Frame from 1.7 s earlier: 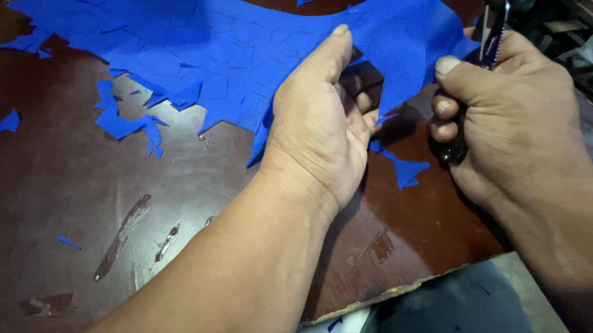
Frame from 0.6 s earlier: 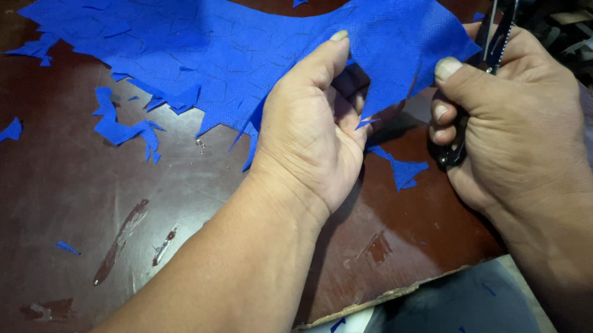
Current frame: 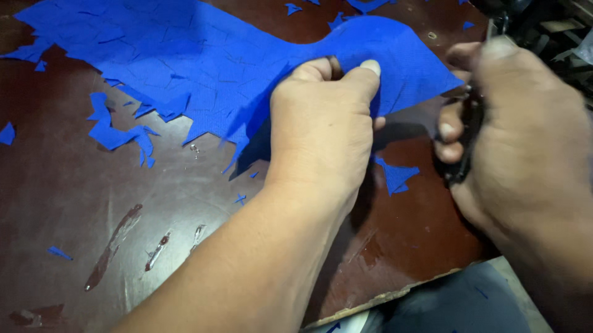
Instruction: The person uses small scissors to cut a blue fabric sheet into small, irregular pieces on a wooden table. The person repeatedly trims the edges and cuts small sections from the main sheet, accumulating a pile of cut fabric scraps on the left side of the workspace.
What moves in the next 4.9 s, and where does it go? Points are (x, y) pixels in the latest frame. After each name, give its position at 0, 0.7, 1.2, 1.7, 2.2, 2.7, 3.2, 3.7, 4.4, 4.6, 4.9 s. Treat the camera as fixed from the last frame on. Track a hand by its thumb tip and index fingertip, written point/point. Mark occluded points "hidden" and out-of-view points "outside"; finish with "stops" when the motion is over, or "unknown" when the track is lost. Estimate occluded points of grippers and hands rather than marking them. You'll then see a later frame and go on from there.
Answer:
black thread snips: (474, 111) (436, 157) (427, 147) (427, 150) (428, 150) (429, 152) (426, 142) (424, 139) (431, 136) (454, 128) (549, 67)
large blue fabric sheet: (227, 69) (212, 67) (210, 64) (213, 66) (215, 67) (214, 68) (212, 64) (209, 64) (211, 63) (209, 61) (189, 70)
left hand: (373, 60)/(364, 70) (371, 70)/(370, 72) (380, 77)/(367, 78) (382, 80)/(364, 84) (385, 88)/(366, 89) (393, 88)/(383, 92) (399, 93)/(396, 107) (398, 93)/(383, 103) (381, 89)/(379, 87) (375, 90)/(374, 85) (349, 128)/(346, 119)
right hand: (489, 50)/(453, 56) (416, 103)/(382, 132) (404, 97)/(406, 146) (402, 96)/(408, 127) (405, 95)/(413, 125) (407, 94)/(407, 125) (409, 83)/(404, 133) (404, 82)/(405, 118) (418, 77)/(411, 120) (457, 64)/(420, 89) outside

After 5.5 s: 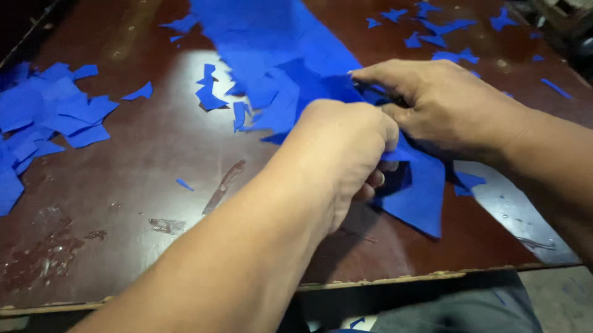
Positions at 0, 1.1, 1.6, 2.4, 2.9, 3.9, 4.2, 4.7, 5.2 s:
black thread snips: (385, 94) (421, 153) (408, 161) (387, 149) (386, 149) (381, 157) (381, 157) (377, 154) (372, 155)
large blue fabric sheet: (296, 69) (335, 60) (327, 60) (322, 60) stops
left hand: (387, 143)/(394, 144) (331, 110)/(337, 81) (329, 95)/(329, 88) (335, 106)/(338, 96) (333, 95)/(331, 99) (320, 118)/(324, 84) (324, 103)/(326, 84) (326, 119)/(328, 99) (324, 113)/(326, 92)
right hand: (381, 114)/(351, 72) (397, 111)/(378, 129) (389, 115)/(361, 151) (366, 104)/(352, 130) (367, 105)/(350, 132) (363, 121)/(347, 144) (362, 120)/(347, 143) (358, 116)/(362, 154) (355, 117)/(358, 153)

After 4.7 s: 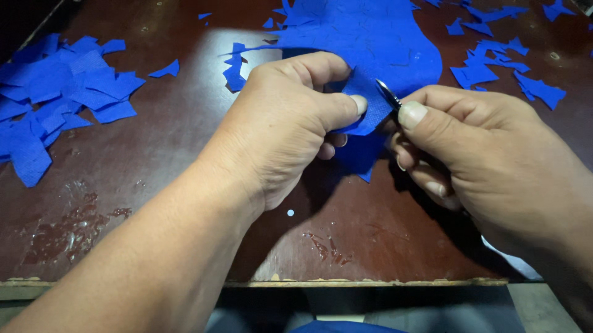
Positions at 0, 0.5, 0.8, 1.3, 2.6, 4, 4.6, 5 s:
black thread snips: (419, 148) (413, 148) (412, 143) (409, 137) (433, 82) (418, 72) (402, 89) (395, 95)
large blue fabric sheet: (371, 43) (367, 43) (366, 41) (362, 42) (357, 108) stops
small blue fabric piece: hidden hidden hidden hidden (351, 129) (354, 37) (328, 29) (315, 32)
left hand: (366, 106)/(368, 85) (365, 99)/(368, 77) (367, 109)/(344, 110) (369, 115)/(376, 107) (357, 120)/(325, 115) (351, 47)/(333, 49) (333, 43)/(308, 46) (330, 48)/(313, 43)
right hand: (400, 105)/(401, 147) (398, 105)/(397, 145) (394, 103)/(393, 143) (389, 105)/(390, 140) (421, 47)/(390, 94) (380, 50)/(397, 44) (404, 44)/(367, 49) (384, 49)/(358, 62)

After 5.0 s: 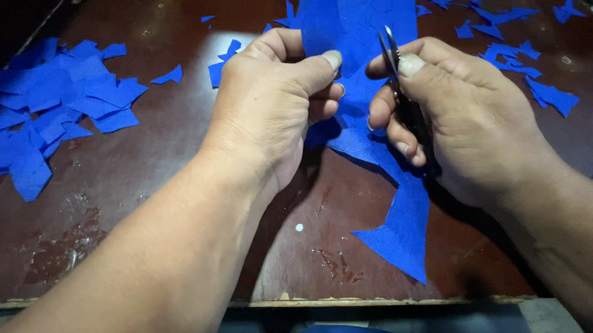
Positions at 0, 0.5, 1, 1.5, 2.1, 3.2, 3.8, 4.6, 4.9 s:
black thread snips: (408, 105) (415, 121) (409, 125) (409, 126) (409, 127) (410, 128) (422, 120) (407, 125) (407, 122)
small blue fabric piece: (324, 39) (328, 39) (343, 52) (344, 54) (347, 54) (359, 52) (353, 55) (361, 65) (357, 45)
left hand: (340, 55)/(322, 50) (332, 48)/(319, 50) (345, 58)/(319, 56) (345, 60)/(322, 57) (352, 64)/(336, 58) (357, 77)/(343, 59) (345, 72)/(333, 48) (343, 53)/(340, 51) (338, 54)/(329, 43)
right hand: (398, 58)/(369, 70) (398, 73)/(367, 101) (389, 79)/(368, 108) (389, 81)/(371, 109) (389, 80)/(371, 107) (388, 83)/(392, 116) (406, 79)/(373, 100) (387, 85)/(360, 116) (390, 82)/(362, 114)

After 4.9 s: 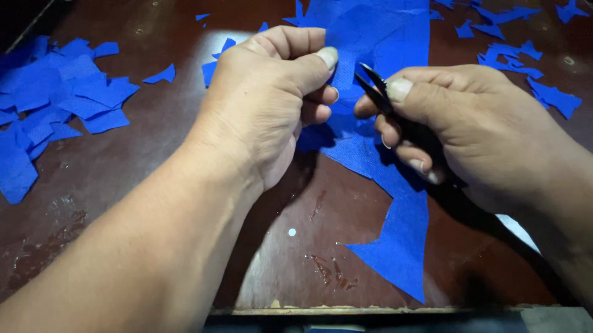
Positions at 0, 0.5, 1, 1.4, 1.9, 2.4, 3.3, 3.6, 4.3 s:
black thread snips: (405, 124) (404, 127) (404, 128) (404, 129) (408, 126) (411, 125) (411, 123) (411, 121) (423, 117)
small blue fabric piece: (354, 44) (367, 46) (367, 48) (358, 51) (361, 48) (355, 37) (361, 37) (363, 36) (349, 47)
left hand: (334, 54)/(325, 42) (346, 60)/(335, 51) (346, 61)/(336, 51) (337, 61)/(334, 44) (353, 50)/(334, 57) (351, 52)/(328, 48) (362, 55)/(330, 67) (365, 59)/(336, 64) (348, 65)/(344, 55)
right hand: (387, 82)/(359, 115) (383, 86)/(363, 113) (383, 87)/(363, 114) (381, 87)/(365, 114) (389, 78)/(386, 123) (388, 73)/(379, 111) (391, 67)/(386, 111) (394, 71)/(391, 110) (409, 71)/(379, 92)

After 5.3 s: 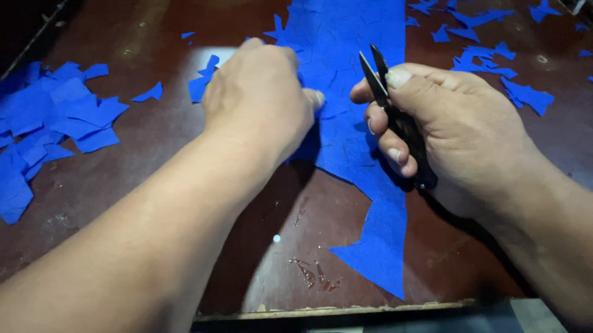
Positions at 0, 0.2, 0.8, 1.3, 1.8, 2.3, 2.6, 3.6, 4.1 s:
black thread snips: (398, 118) (397, 121) (393, 122) (389, 125) (389, 122) (386, 124) (388, 122) (384, 129) (378, 130)
small blue fabric piece: (320, 81) (322, 90) (314, 39) (324, 53) (331, 56) (341, 53) (332, 56) (320, 51) (317, 57)
left hand: (319, 97)/(290, 88) (317, 104)/(299, 88) (319, 68)/(302, 52) (334, 58)/(315, 63) (340, 63)/(322, 77) (344, 65)/(324, 75) (337, 72)/(321, 78) (325, 57)/(317, 75) (327, 62)/(315, 71)
right hand: (389, 75)/(358, 94) (386, 76)/(357, 98) (379, 80)/(353, 101) (375, 80)/(345, 102) (371, 77)/(361, 106) (371, 77)/(372, 111) (371, 75)/(359, 100) (363, 84)/(342, 112) (357, 91)/(339, 116)

